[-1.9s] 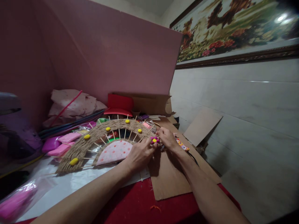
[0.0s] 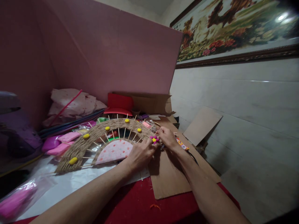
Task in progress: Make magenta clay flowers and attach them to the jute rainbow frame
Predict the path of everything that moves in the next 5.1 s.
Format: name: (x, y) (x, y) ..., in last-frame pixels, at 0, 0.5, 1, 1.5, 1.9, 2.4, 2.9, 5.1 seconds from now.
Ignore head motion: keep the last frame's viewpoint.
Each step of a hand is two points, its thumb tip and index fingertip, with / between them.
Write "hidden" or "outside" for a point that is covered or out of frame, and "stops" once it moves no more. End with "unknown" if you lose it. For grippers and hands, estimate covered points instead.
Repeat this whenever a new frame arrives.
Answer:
left hand: (154, 149)/(157, 145) (152, 149)/(156, 143) (153, 149)/(156, 144) (155, 151)/(158, 145) (146, 142)/(150, 140) (148, 145)/(152, 143) (137, 138)/(140, 132) unknown
right hand: (157, 127)/(157, 134) (157, 127)/(156, 134) (157, 127)/(157, 134) (157, 128)/(156, 134) (157, 128)/(157, 134) (157, 127)/(156, 134) (160, 125)/(158, 130) (136, 123)/(123, 125)

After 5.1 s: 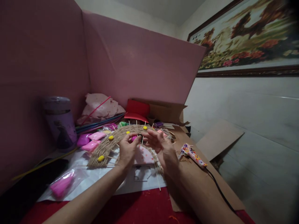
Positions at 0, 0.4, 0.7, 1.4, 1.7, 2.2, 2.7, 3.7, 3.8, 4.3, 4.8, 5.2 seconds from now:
right hand: (161, 133)/(148, 133) (151, 148)/(149, 151) (147, 152)/(143, 145) (148, 149)/(147, 143) (149, 149)/(146, 148) (148, 151)/(144, 148) (148, 150)/(145, 150) (154, 143)/(153, 145) (154, 142)/(153, 142) (148, 150)/(148, 145) stops

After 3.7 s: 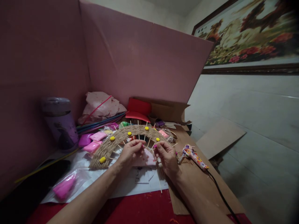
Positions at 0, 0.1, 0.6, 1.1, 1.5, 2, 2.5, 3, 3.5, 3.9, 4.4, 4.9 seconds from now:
small magenta clay petal: (155, 146) (155, 146) (150, 150) (151, 150) (150, 149) (150, 149) (150, 150) (150, 150) (157, 146) (157, 146) (156, 144) (152, 149)
left hand: (146, 144)/(145, 144) (146, 144)/(144, 146) (152, 148)/(149, 157) (151, 147)/(148, 154) (150, 146)/(147, 155) (150, 147)/(148, 155) (150, 146)/(147, 155) (150, 148)/(149, 153) (149, 147)/(147, 150) (144, 148)/(144, 148) (144, 144)/(144, 143) (145, 143)/(145, 145)
right hand: (156, 145)/(155, 147) (156, 144)/(155, 144) (150, 152)/(150, 147) (150, 151)/(149, 147) (151, 151)/(150, 148) (151, 151)/(150, 149) (151, 151)/(150, 150) (151, 151)/(150, 148) (157, 146)/(157, 147) (157, 145)/(156, 143) (154, 147)/(153, 144) (151, 150)/(150, 147)

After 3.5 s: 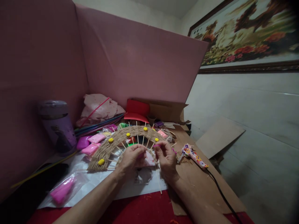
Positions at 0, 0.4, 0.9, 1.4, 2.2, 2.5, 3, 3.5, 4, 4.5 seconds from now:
small magenta clay petal: (156, 146) (155, 146) (154, 145) (150, 150) (148, 150) stops
left hand: (147, 148)/(146, 151) (142, 149)/(143, 149) (143, 145)/(142, 144) (144, 144)/(144, 146) (148, 147)/(144, 157) stops
right hand: (155, 147)/(156, 147) (155, 145)/(155, 143) (153, 147)/(152, 145) (150, 151)/(149, 147) (149, 152)/(147, 150) (149, 152)/(148, 151) stops

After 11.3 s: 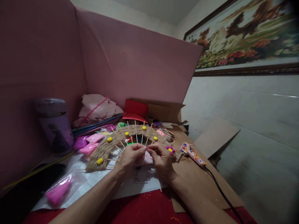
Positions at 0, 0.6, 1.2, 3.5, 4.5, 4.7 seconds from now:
small magenta clay petal: (147, 148) (147, 148) (146, 149) (211, 190) (158, 138) (157, 138)
left hand: (148, 146)/(145, 152) (147, 145)/(144, 153) (147, 145)/(144, 152) (146, 146)/(145, 149) (158, 137)/(160, 138) (158, 136)/(159, 139)
right hand: (148, 149)/(148, 149) (148, 150)/(148, 149) (148, 150)/(148, 150) (185, 179)/(177, 170) (158, 139)/(158, 139) (158, 138)/(158, 139)

